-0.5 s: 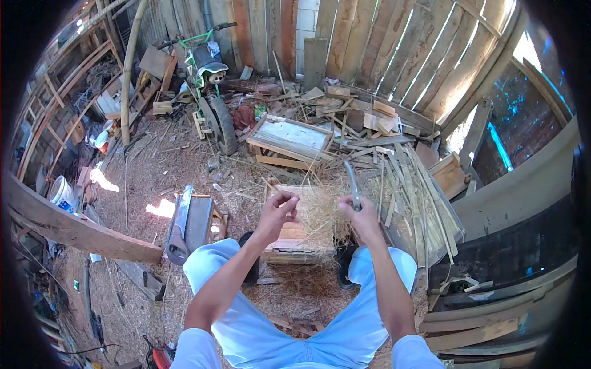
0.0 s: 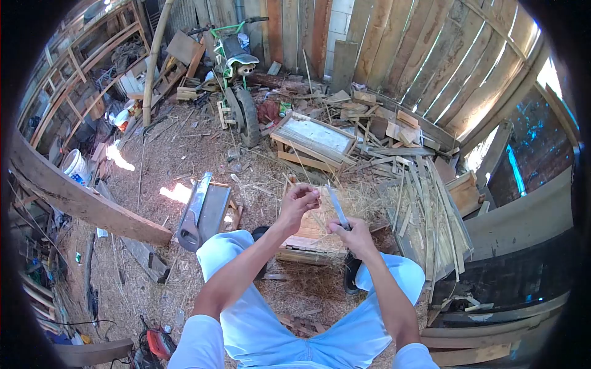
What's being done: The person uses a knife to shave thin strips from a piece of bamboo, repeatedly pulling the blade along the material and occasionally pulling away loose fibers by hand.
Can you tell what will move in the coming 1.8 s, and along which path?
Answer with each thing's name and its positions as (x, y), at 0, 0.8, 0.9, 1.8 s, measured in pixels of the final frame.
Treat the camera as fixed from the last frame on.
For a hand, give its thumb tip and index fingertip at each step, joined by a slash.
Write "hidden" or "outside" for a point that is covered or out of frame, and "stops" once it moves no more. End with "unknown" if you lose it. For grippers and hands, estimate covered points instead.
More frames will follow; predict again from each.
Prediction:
knife with dark handle: (338, 208) (336, 209) (335, 208) (365, 190)
thin bamboo strip: (309, 183) (309, 192) (319, 201) (360, 198)
left hand: (316, 189)/(315, 187) (305, 186)/(306, 183) (318, 199)/(319, 195) (330, 219)/(332, 219)
right hand: (332, 223)/(331, 222) (329, 223)/(332, 222) (328, 225)/(330, 224) (366, 200)/(358, 192)

